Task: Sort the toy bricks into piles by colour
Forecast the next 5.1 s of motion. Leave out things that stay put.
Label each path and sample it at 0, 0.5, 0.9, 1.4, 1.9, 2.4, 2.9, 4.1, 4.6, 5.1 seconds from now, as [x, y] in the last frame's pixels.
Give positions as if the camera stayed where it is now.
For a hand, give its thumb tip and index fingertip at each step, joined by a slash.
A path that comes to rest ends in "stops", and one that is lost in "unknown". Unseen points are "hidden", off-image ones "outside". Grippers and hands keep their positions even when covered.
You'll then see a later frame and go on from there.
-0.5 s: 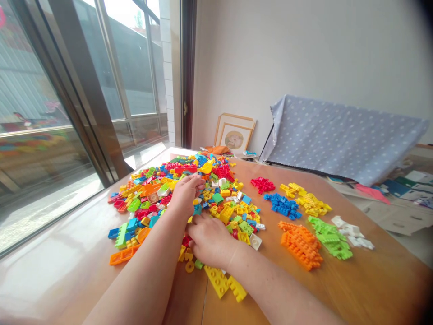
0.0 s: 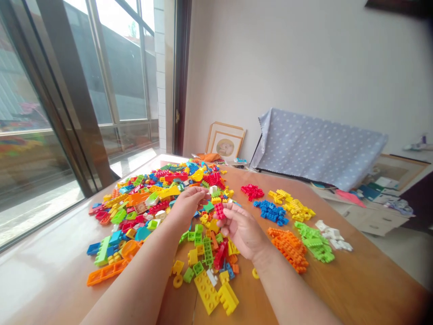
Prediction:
small red brick: [219, 211] [232, 212] [231, 212] [228, 212] [240, 201] [256, 187] [250, 187] hidden hidden hidden
left hand: [208, 192]/[208, 194] [230, 205]/[231, 209] [230, 205]/[231, 211] [231, 206]/[227, 212] [220, 198]/[216, 200] [224, 225]/[224, 224] [216, 235]/[221, 234] [205, 205]/[207, 205] [209, 206]/[211, 207] [223, 211]/[227, 203]
right hand: [223, 211]/[220, 209] [238, 209]/[235, 210] [237, 210]/[233, 211] [232, 212]/[229, 213] [240, 205]/[239, 205] [253, 190]/[254, 193] [249, 190]/[249, 194] [231, 201]/[227, 199] [228, 203]/[227, 201] [223, 207]/[222, 203]

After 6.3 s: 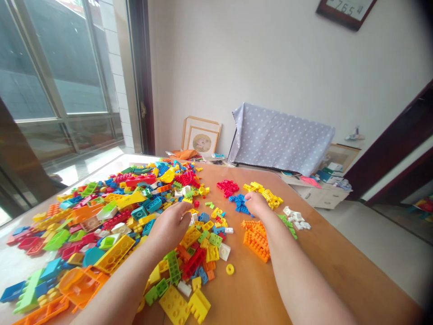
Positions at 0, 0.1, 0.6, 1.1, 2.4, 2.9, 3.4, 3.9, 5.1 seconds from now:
left hand: [190, 213]/[194, 208] [188, 212]/[192, 207] [185, 218]/[191, 216] [186, 218]/[189, 217] [187, 214]/[190, 213] [186, 213]/[189, 213] [179, 211]/[182, 209] [202, 228]/[197, 219] [184, 220]/[182, 220]
right hand: [246, 204]/[244, 201] [243, 203]/[241, 200] [202, 219]/[203, 214] [203, 218]/[200, 216] [247, 202]/[247, 205] [238, 202]/[235, 202] [224, 227]/[221, 230] [218, 239]/[210, 234] [222, 233]/[215, 230]

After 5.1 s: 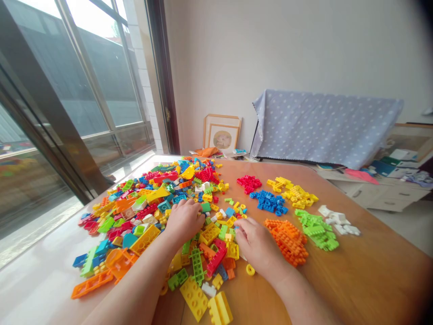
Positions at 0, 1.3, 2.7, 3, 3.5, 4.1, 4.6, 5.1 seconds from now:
left hand: [203, 214]/[200, 215] [228, 221]/[226, 209] [188, 199]/[188, 194] [184, 202]/[186, 200] [189, 208]/[196, 206] [186, 213]/[187, 212] [197, 214]/[200, 216] [198, 192]/[198, 189]
right hand: [240, 230]/[233, 226] [244, 218]/[243, 213] [251, 231]/[248, 236] [237, 244]/[233, 240] [239, 240]/[239, 243] [239, 238]/[239, 242] [240, 239]/[237, 239] [247, 237]/[239, 235]

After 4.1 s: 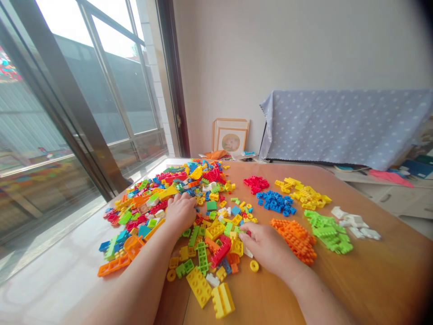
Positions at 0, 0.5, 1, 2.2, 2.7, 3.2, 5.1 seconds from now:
left hand: [194, 209]/[195, 209] [204, 211]/[207, 213] [205, 190]/[205, 187] [210, 197]/[209, 192] [231, 195]/[229, 192] [245, 198]/[248, 193] [206, 201]/[209, 197]
right hand: [243, 234]/[243, 238] [244, 234]/[241, 235] [251, 233]/[244, 231] [250, 226]/[245, 224] [255, 226]/[252, 229] [267, 220]/[259, 216] [275, 207]/[270, 205]

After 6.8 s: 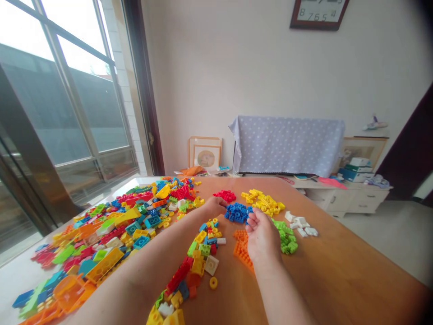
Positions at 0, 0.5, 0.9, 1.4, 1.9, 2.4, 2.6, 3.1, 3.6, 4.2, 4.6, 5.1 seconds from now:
left hand: [227, 214]/[229, 208] [205, 197]/[204, 193] [171, 204]/[171, 202] [183, 220]/[187, 219] [176, 212]/[177, 211] [175, 214]/[176, 213] [177, 212]/[176, 213] [177, 210]/[177, 210] [178, 209]/[177, 209] [182, 211]/[182, 209] [192, 218]/[190, 216] [197, 210]/[194, 209]
right hand: [256, 209]/[255, 210] [249, 211]/[248, 211] [242, 214]/[242, 214] [240, 214]/[240, 216] [240, 214]/[240, 215] [239, 215]/[238, 216] [218, 224]/[215, 227] [221, 222]/[217, 224] [225, 219]/[221, 220] stops

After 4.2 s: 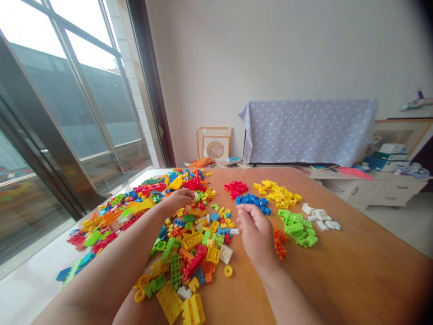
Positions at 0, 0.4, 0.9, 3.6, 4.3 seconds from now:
left hand: [194, 201]/[194, 199] [204, 208]/[202, 206] [209, 201]/[206, 199] [223, 196]/[227, 194] [184, 209]/[187, 209]
right hand: [241, 210]/[237, 210] [242, 209]/[237, 210] [242, 209]/[237, 210] [253, 204]/[250, 203] [245, 207]/[244, 207]

